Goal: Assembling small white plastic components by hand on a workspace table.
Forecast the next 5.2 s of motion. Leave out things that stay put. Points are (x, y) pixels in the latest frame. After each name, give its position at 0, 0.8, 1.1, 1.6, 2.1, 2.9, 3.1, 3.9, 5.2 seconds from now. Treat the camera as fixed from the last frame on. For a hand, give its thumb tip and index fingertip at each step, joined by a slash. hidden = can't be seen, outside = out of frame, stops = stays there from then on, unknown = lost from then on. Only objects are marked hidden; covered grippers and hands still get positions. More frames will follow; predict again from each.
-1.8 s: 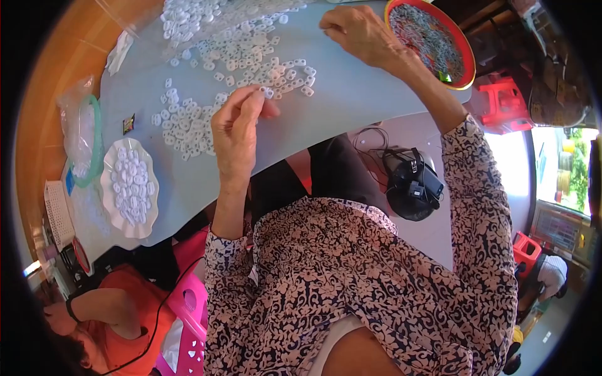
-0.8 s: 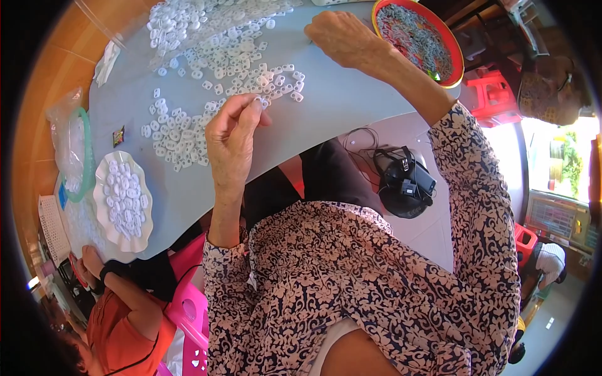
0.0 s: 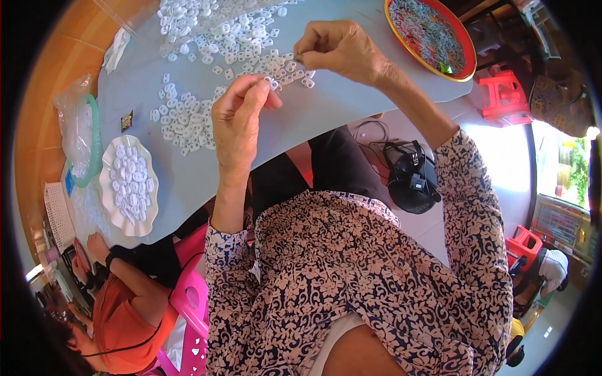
small white plastic plate with holes: (272, 84) (287, 77) (284, 76) (280, 74) (274, 73) (270, 73) (269, 72) (259, 68) (251, 68)
small metal spring clip: (297, 59) (291, 72) (287, 69) (281, 67) (277, 67) (270, 65) (267, 66) (257, 63) (249, 61)
left hand: (263, 83)/(272, 82) (279, 75)/(285, 80) (278, 71)/(284, 78) (277, 70)/(280, 76) (268, 70)/(276, 74) (265, 70)/(270, 77) (263, 70)/(266, 76) (255, 62)/(262, 70) (248, 67)/(253, 72)
right hand: (304, 61)/(302, 58) (297, 72)/(289, 67) (295, 69)/(288, 60) (290, 67)/(282, 57) (286, 68)/(278, 59) (279, 66)/(272, 59) (279, 68)/(273, 60) (262, 60)/(264, 65) (255, 59)/(256, 61)

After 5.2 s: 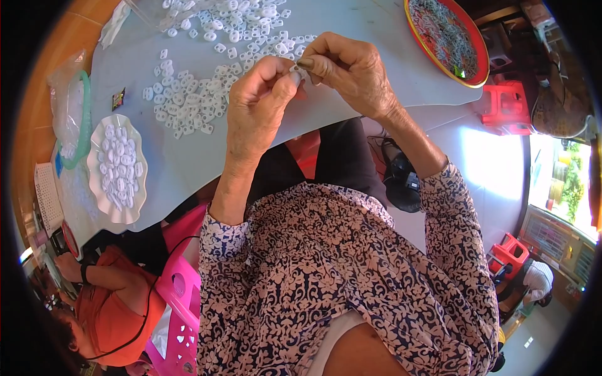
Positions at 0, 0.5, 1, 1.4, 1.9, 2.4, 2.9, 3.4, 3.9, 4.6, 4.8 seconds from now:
small white plastic plate with holes: (298, 72) (291, 67) (286, 68) (290, 70) (288, 64) (314, 62) (311, 67) (314, 63) (313, 62) (315, 63) (314, 68)
small metal spring clip: (297, 65) (292, 61) (284, 62) (291, 64) hidden hidden hidden hidden hidden hidden hidden
white oval plastic cap: hidden hidden hidden hidden hidden hidden hidden (273, 47) (303, 55) (307, 60) (305, 63)
left hand: (297, 73)/(299, 76) (289, 69)/(290, 72) (285, 71)/(286, 71) (287, 70)/(291, 75) (285, 67)/(290, 67) (226, 40)/(225, 38) (237, 43)/(234, 41) (264, 42)/(273, 49) (294, 51)/(301, 58) (300, 60)/(304, 60) (296, 64)/(303, 67)
right hand: (304, 64)/(304, 65) (306, 54)/(298, 56) (291, 64)/(298, 63) (304, 59)/(299, 65) (293, 62)/(297, 65) (315, 66)/(313, 63) (312, 75)/(311, 70) (315, 70)/(309, 60) (319, 66)/(310, 47) (323, 66)/(316, 54) (325, 69)/(317, 55)

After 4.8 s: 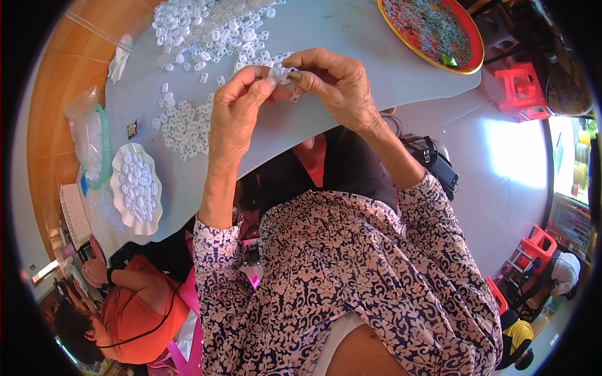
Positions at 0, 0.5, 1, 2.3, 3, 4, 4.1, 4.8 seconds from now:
small white plastic plate with holes: (287, 76) (287, 79) (286, 84) (294, 83) (295, 86) (294, 78) (293, 82) (298, 89)
white oval plastic cap: (277, 73) (281, 75) (282, 76) (292, 80) (293, 83) (292, 76) (291, 81) (297, 88)
left hand: (268, 77)/(278, 78) (272, 73)/(282, 82) (276, 76)/(274, 89) (286, 82)/(288, 98) (286, 83)/(285, 99) (283, 72)/(283, 89) (282, 76)/(284, 93) (285, 82)/(290, 99)
right hand: (297, 75)/(288, 64) (302, 83)/(290, 68) (300, 85)/(290, 70) (304, 88)/(294, 73) (301, 93)/(293, 77) (290, 92)/(291, 69) (288, 95)/(292, 76) (292, 99)/(303, 87)

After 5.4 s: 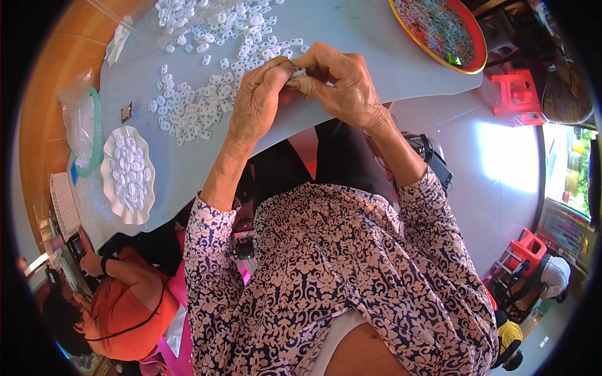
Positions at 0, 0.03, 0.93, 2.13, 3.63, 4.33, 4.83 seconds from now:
left hand: (284, 63)/(292, 82) (284, 64)/(292, 83) (290, 64)/(291, 84) (273, 68)/(281, 87) (284, 70)/(294, 83) (265, 53)/(275, 61) (259, 46)/(273, 63)
right hand: (292, 84)/(304, 72) (291, 85)/(304, 72) (296, 80)/(304, 72) outside (289, 4)/(290, 2) (277, 46)/(276, 46) (285, 54)/(279, 45)

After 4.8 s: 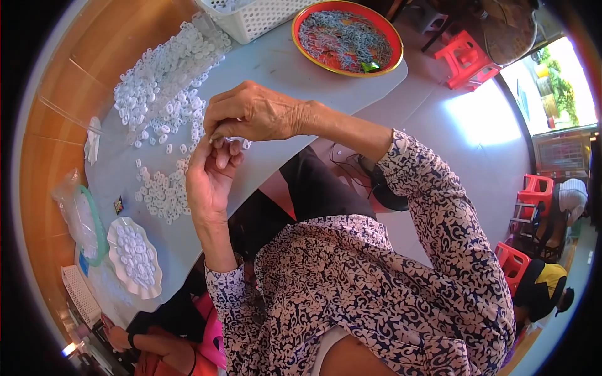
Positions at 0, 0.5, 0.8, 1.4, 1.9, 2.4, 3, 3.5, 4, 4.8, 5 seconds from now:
small white plastic plate with holes: (212, 140) (226, 143) (229, 146) (229, 146) (222, 143) (216, 142) (220, 147) stops
left hand: (202, 135)/(215, 146) (219, 144)/(227, 150) (222, 145)/(230, 151) (223, 148)/(232, 152) (219, 145)/(228, 146) (217, 147)/(220, 143) (215, 145)/(224, 146) (217, 145)/(223, 144) (206, 144)/(226, 155) (212, 148)/(224, 150) (214, 146)/(222, 146)
right hand: (220, 136)/(214, 130) (329, 34)/(329, 34) (330, 37)/(329, 37) (329, 43)/(327, 36) (254, 103)/(243, 95) (224, 140)/(220, 137) (226, 135)/(223, 135) (228, 142)/(222, 137) (228, 145)/(224, 140) (230, 142)/(218, 137) (230, 134)/(219, 132)

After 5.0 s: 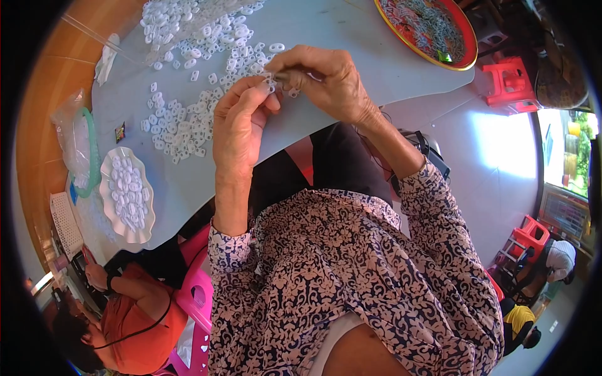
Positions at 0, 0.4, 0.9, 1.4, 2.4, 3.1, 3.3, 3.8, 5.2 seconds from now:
small white plastic plate with holes: (271, 86) (275, 85) (275, 85) (279, 92) (282, 93) (276, 83) (290, 63) (294, 51) (286, 65)
small metal spring clip: (272, 77) (273, 80) (275, 76) (277, 83) (282, 85) hidden hidden hidden hidden
white oval plastic cap: hidden hidden hidden hidden hidden hidden hidden (276, 45) (276, 64)
left hand: (262, 85)/(271, 88) (268, 82)/(278, 84) (268, 85)/(278, 85) (275, 90)/(285, 94) (277, 96)/(283, 97) (273, 90)/(283, 89) (267, 75)/(269, 72) (267, 53)/(268, 45) (264, 66)/(271, 63)
right hand: (284, 76)/(273, 70) (283, 76)/(276, 75) (287, 76)/(276, 59) (288, 82)/(280, 67) (288, 71)/(287, 79) (285, 80)/(284, 83) (297, 62)/(293, 65) (303, 46)/(299, 51) (295, 62)/(284, 55)

